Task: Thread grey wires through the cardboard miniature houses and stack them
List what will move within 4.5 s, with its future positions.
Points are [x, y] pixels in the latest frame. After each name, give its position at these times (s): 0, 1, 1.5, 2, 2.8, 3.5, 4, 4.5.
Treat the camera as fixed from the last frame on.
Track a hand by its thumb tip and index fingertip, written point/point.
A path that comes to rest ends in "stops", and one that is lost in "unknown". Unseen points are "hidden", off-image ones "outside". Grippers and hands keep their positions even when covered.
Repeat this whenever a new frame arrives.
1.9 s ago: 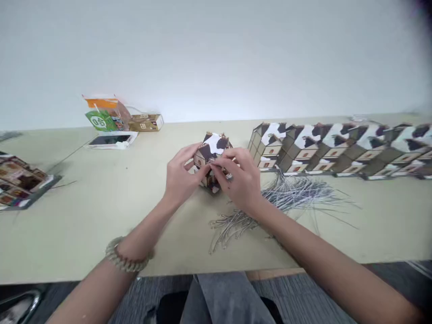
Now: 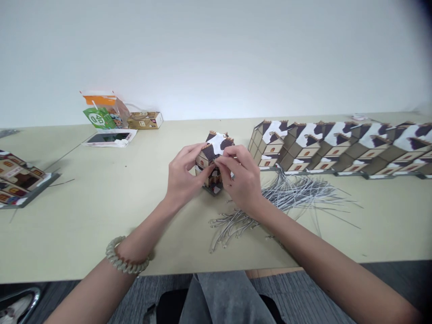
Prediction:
cardboard miniature house: [215, 160] [215, 161] [212, 158] [198, 153] [198, 150] [216, 150] [215, 145] [214, 158]
thin grey wire: [214, 161] [214, 162] [210, 158] hidden hidden [181, 147] hidden hidden
left hand: [214, 165]/[212, 146] [213, 166]/[211, 147] [212, 162]/[205, 144] [185, 147]/[180, 141] [187, 155]/[195, 148] [168, 134]/[169, 131] [221, 175]/[230, 182] [230, 151]/[234, 147]
right hand: [223, 161]/[216, 166] [225, 162]/[216, 166] [218, 162]/[212, 160] [244, 141]/[229, 145] [214, 167]/[230, 131] [212, 168]/[237, 125] [221, 166]/[227, 131] [218, 172]/[202, 151]

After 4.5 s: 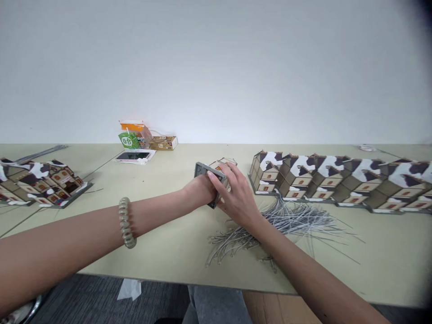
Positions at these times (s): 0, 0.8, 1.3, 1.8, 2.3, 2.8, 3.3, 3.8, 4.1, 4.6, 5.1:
cardboard miniature house: [217, 180] [211, 183] [212, 185] [208, 188] [208, 187] [208, 188] [207, 189] [223, 170] [227, 171] [223, 176] [224, 173]
thin grey wire: hidden hidden hidden hidden hidden hidden hidden hidden [184, 177] [190, 171] [191, 170]
left hand: [230, 176]/[235, 172] [228, 175]/[236, 168] [222, 193]/[226, 191] [211, 193]/[222, 192] [207, 198]/[216, 200] [209, 199]/[214, 198] [207, 197]/[213, 199] [191, 184]/[205, 177] [190, 148]/[196, 150] [198, 167]/[194, 179] [198, 166]/[194, 178]
right hand: [220, 192]/[207, 174] [217, 194]/[198, 180] [215, 195]/[198, 180] [214, 197]/[196, 182] [213, 196]/[196, 181] [213, 195]/[195, 182] [214, 195]/[195, 182] [221, 184]/[242, 150] [223, 184]/[249, 152] [219, 190]/[240, 157] [222, 186]/[243, 151]

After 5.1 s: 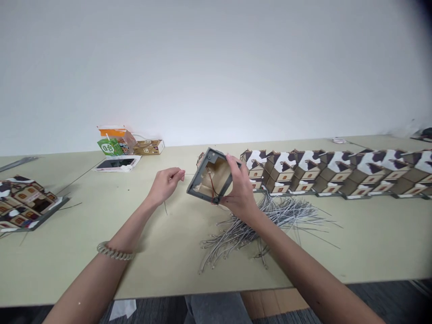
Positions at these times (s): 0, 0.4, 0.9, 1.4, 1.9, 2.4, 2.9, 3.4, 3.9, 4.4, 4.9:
cardboard miniature house: [212, 176] [246, 154] [225, 167] [223, 168] [206, 180] [193, 178] [195, 185] [196, 180] [185, 153] [181, 145] [182, 148]
thin grey wire: [178, 176] [152, 165] [171, 165] [170, 166] [192, 210] hidden hidden hidden hidden hidden [174, 173]
left hand: [186, 171]/[182, 183] [164, 162]/[164, 172] [169, 162]/[171, 175] [173, 163]/[175, 177] [188, 172]/[190, 184] [180, 170]/[184, 182] [190, 184]/[190, 192] [204, 193]/[203, 195] [188, 159]/[189, 163] [205, 153]/[204, 151] [260, 167]/[244, 138]
right hand: [211, 190]/[228, 154] [224, 176]/[260, 142] [218, 187]/[249, 146] [218, 187]/[248, 146] [206, 199]/[229, 158] [202, 203]/[205, 185] [207, 198]/[207, 196] [221, 185]/[216, 184] [222, 185]/[216, 185] [218, 187]/[214, 189] [217, 191]/[214, 192]

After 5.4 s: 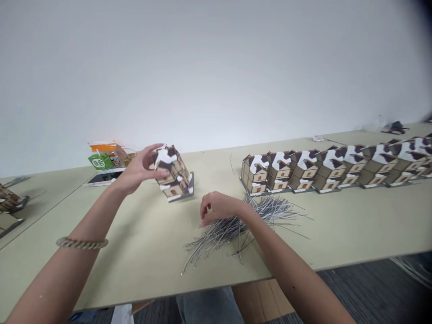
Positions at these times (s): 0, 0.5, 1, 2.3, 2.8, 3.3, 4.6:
cardboard miniature house: [173, 174] [178, 199] [182, 193] [181, 188] stops
thin grey wire: hidden [209, 208] [213, 193] [207, 206] [206, 206] [205, 206] [203, 186]
left hand: [171, 173]/[167, 147] [171, 199]/[176, 170] [180, 188]/[179, 179] [191, 198]/[190, 196] [193, 199]/[190, 195] [192, 199]/[189, 193] [202, 212]/[203, 204]
right hand: [203, 226]/[204, 221] [201, 217]/[204, 216] [198, 191]/[204, 192] [194, 199]/[198, 201] [196, 201]/[196, 202] [194, 199]/[198, 200] [218, 162]/[213, 166]

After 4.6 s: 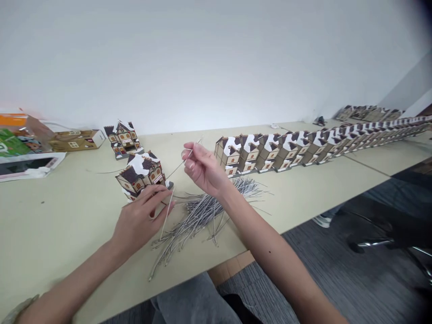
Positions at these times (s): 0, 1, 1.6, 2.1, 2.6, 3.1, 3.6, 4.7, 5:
cardboard miniature house: [143, 178] [143, 178] [143, 178] [143, 178] [146, 181] [155, 185] [155, 187] stops
thin grey wire: [173, 173] [159, 183] [163, 173] [168, 176] [191, 174] [193, 174] [192, 180] [193, 182] [193, 185]
left hand: [172, 203]/[173, 194] [156, 192]/[159, 191] [150, 188]/[152, 185] [148, 188]/[149, 182] [157, 188]/[132, 164] [159, 188]/[141, 167] [162, 191]/[143, 169] stops
right hand: [191, 143]/[185, 147] [168, 164]/[168, 163] [171, 163]/[174, 163] [159, 180]/[161, 180] [163, 177]/[162, 180] [164, 174]/[163, 177] [162, 177]/[161, 181] [164, 176]/[163, 181] [161, 179]/[160, 185]

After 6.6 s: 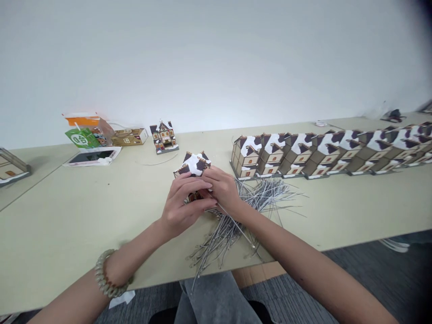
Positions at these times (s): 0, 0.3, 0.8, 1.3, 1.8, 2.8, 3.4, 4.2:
thin grey wire: [231, 217] [228, 219] [224, 214] [212, 191] [212, 183] [198, 175] stops
left hand: [208, 199]/[215, 204] [211, 198]/[213, 200] [200, 192]/[204, 196] [199, 190]/[204, 196] [203, 193]/[208, 199] [184, 173]/[185, 175] [186, 178]/[187, 174] [188, 180]/[190, 180]
right hand: [200, 182]/[202, 194] [198, 182]/[200, 192] [197, 181]/[194, 181] [206, 167]/[205, 167] [214, 162]/[206, 158] [199, 181]/[193, 177] [201, 175]/[201, 177] [197, 182]/[198, 176]

